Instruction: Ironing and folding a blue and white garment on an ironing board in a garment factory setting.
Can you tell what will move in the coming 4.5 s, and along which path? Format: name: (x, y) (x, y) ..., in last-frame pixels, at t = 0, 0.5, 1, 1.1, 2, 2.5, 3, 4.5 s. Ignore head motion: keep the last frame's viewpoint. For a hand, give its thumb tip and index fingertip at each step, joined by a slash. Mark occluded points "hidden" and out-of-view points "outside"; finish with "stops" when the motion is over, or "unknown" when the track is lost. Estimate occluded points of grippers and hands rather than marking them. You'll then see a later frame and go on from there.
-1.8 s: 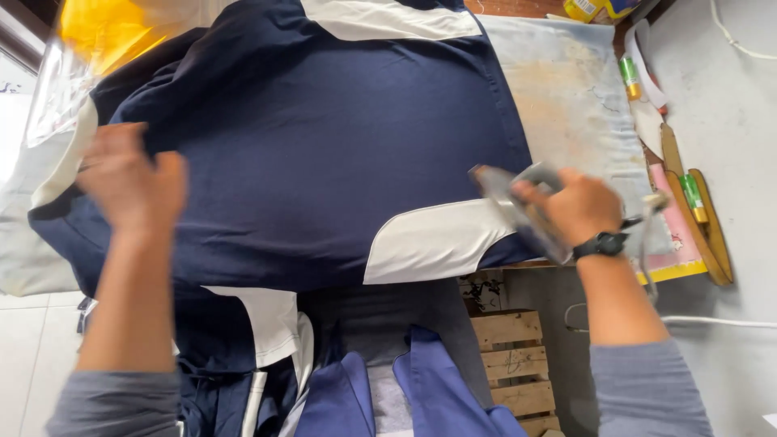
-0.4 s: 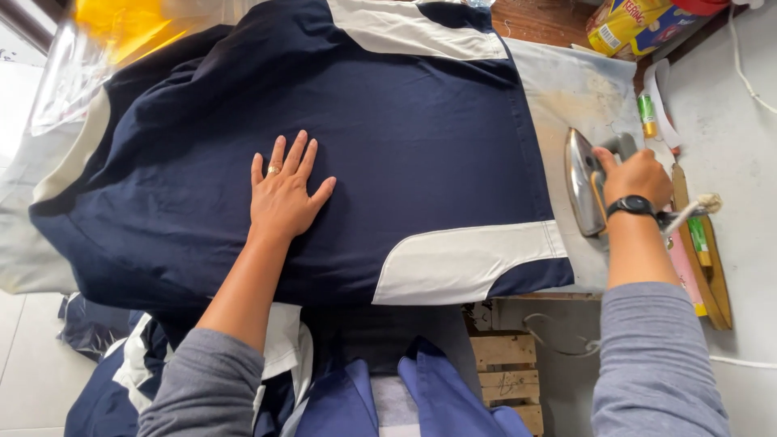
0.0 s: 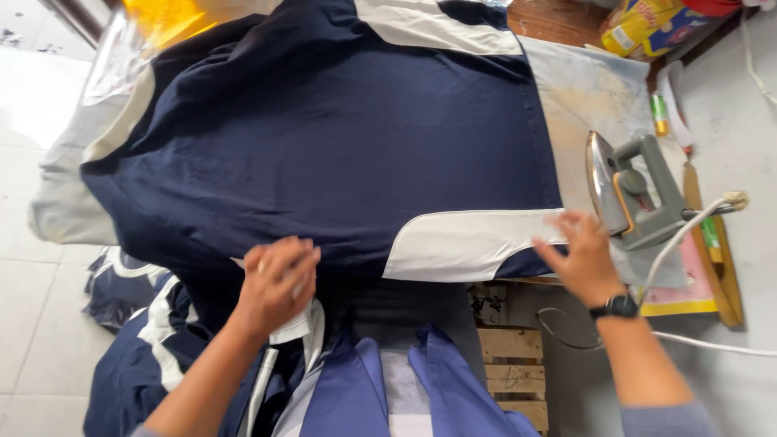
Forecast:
navy and white shirt: (340, 152) (350, 154) (356, 163) (356, 177) (383, 177) (377, 157) (372, 145) (349, 156)
left hand: (311, 268)/(320, 253) (267, 331)/(270, 321) (152, 329)/(164, 308) (183, 384)/(181, 326) (158, 159)/(187, 141) (154, 150)/(136, 160) (157, 141)/(154, 123) (114, 182)/(102, 191)
right hand: (542, 241)/(554, 217) (560, 270)/(550, 256) (595, 269)/(582, 263) (604, 288)/(590, 279) (604, 217)/(601, 208) (570, 219)/(583, 191) (565, 229)/(567, 203) (565, 217)/(562, 198)

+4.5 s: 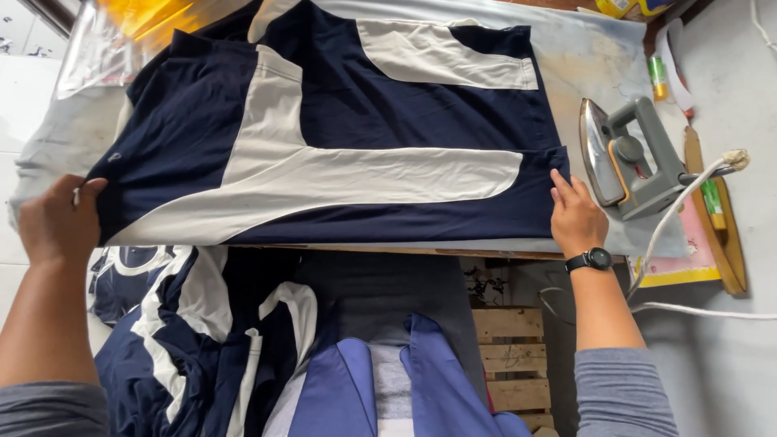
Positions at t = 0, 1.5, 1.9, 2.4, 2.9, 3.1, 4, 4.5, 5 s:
gray electric iron: (628, 158) (628, 158) (628, 158) (618, 149) (474, 212) (479, 171) (339, 176) (295, 187) (338, 196)
left hand: (98, 178)/(87, 188) (265, 156)/(269, 142) (335, 193)/(333, 151) (311, 193)/(309, 147) (312, 194)/(308, 148) (299, 192)/(294, 146) (193, 164)/(176, 125) (192, 164)/(175, 125) (186, 161)/(171, 123)
right hand: (558, 190)/(554, 171) (474, 193)/(472, 169) (501, 181)/(524, 147) (620, 111)/(659, 118) (459, 207)/(502, 188) (455, 173)/(496, 147) (323, 176)/(347, 153) (273, 202)/(302, 166) (314, 203)/(348, 170)

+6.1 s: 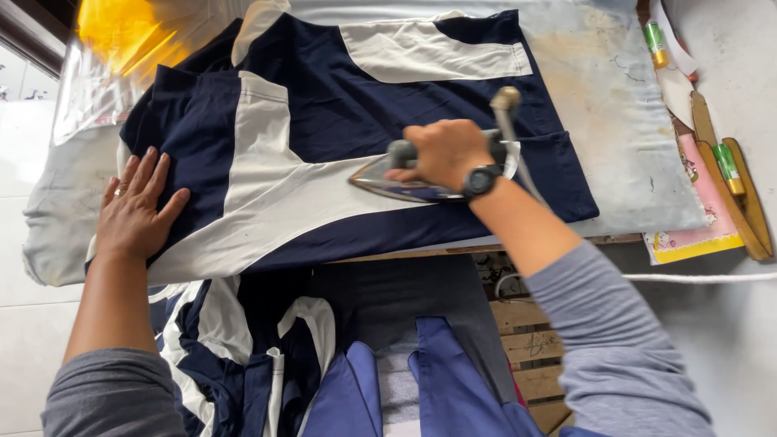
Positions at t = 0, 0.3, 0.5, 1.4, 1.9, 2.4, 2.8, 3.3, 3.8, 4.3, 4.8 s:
gray electric iron: (415, 172) (521, 169) (495, 177) (642, 158) stops
navy and white shirt: (334, 148) (334, 148) (334, 148) (334, 148) (336, 156) (343, 161) (347, 173) (363, 177) (366, 171) (356, 179) (366, 180)
left hand: (184, 192)/(165, 155) (186, 190)/(166, 154) (184, 190)/(164, 154) (185, 197)/(166, 159) (169, 204)/(138, 184) (100, 275)/(76, 279) (107, 286)/(83, 281) (126, 269)/(107, 268) (160, 237)/(196, 231) (168, 196)/(162, 183) (184, 254)/(161, 190)
right hand: (386, 177)/(427, 151) (498, 162)/(551, 150) (466, 179)/(508, 166) (634, 118)/(694, 128) (543, 188)/(550, 159) (573, 176)/(600, 182) (598, 192)/(625, 202) (393, 169)/(400, 141) (264, 115)/(270, 101) (299, 272)/(300, 262) (304, 242)/(297, 220)

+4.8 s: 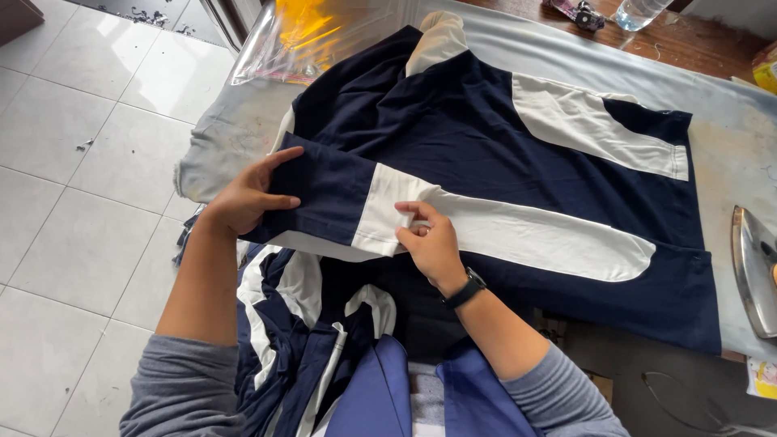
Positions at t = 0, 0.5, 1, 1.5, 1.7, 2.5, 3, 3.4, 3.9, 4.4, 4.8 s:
gray electric iron: (756, 269) (756, 269) (756, 269) (756, 269) (756, 269) (766, 284) (530, 175) (518, 128) (483, 106) (711, 173) outside
navy and white shirt: (474, 197) (473, 192) (471, 197) (474, 187) (468, 185) (461, 202) (458, 201) (458, 197) (449, 193) (450, 199) (455, 199)
left hand: (299, 207)/(299, 145) (294, 203)/(289, 147) (285, 225)/(289, 160) (288, 171)/(291, 140) (302, 114)/(278, 96) (305, 72)/(295, 85) (296, 65)/(287, 70) (299, 61)/(291, 69) (294, 65)/(285, 74) stops
right hand: (400, 233)/(400, 211) (373, 257)/(379, 225) (388, 261)/(380, 255) (372, 252)/(389, 192) (418, 230)/(438, 179) outside (516, 178)/(555, 159) (498, 125)/(536, 112) (460, 99)/(495, 92) (706, 141)/(755, 166) (749, 145)/outside

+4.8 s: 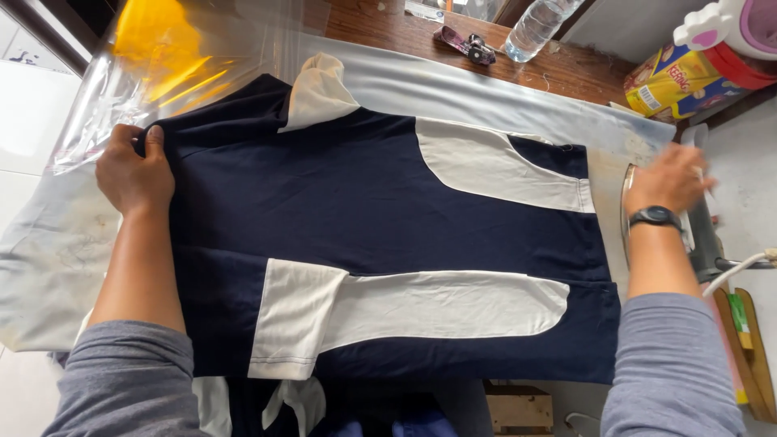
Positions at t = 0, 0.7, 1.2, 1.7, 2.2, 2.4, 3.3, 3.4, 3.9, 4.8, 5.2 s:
gray electric iron: (680, 225) (662, 236) stops
navy and white shirt: (376, 243) (377, 245) (366, 267) (392, 278) (391, 277) (386, 292) (391, 303) (388, 301) (385, 302) (386, 294) (385, 295)
left hand: (153, 128)/(144, 139) (147, 131)/(137, 133) (103, 192)/(89, 166) (215, 170)/(178, 172) (222, 146)/(210, 137) (159, 228)/(166, 202) (123, 396)/(142, 405) (124, 397)/(143, 398) (120, 378)/(141, 382) (205, 404)/(225, 380) (111, 211)/(101, 203)
right hand: (632, 167)/(664, 156) (559, 168)/(547, 152) (603, 242)/(589, 239) (591, 288)/(577, 276) (601, 288)/(586, 275) (599, 286)/(585, 273) (602, 284)/(588, 267) (602, 285)/(588, 268) (601, 283)/(589, 265) (596, 284)/(583, 267) (595, 286)/(581, 268)

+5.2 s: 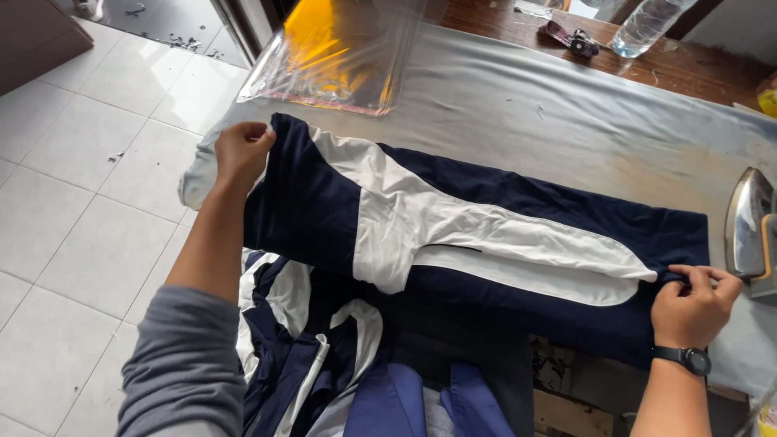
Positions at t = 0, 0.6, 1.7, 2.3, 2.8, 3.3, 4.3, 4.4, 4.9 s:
left hand: (273, 135)/(267, 131) (251, 108)/(245, 112) (265, 117)/(259, 122) (285, 119)/(282, 111) (277, 119)/(273, 116) (289, 119)/(280, 118) (249, 243)/(233, 237) (242, 238)/(229, 235) (284, 207)/(271, 206)
right hand: (689, 289)/(674, 267) (717, 302)/(705, 277) (726, 218)/(735, 230) (715, 220)/(725, 225) (701, 228)/(708, 227) (704, 226)/(709, 224) (684, 261)/(711, 250) (685, 262)/(707, 250) (695, 262)/(715, 255)

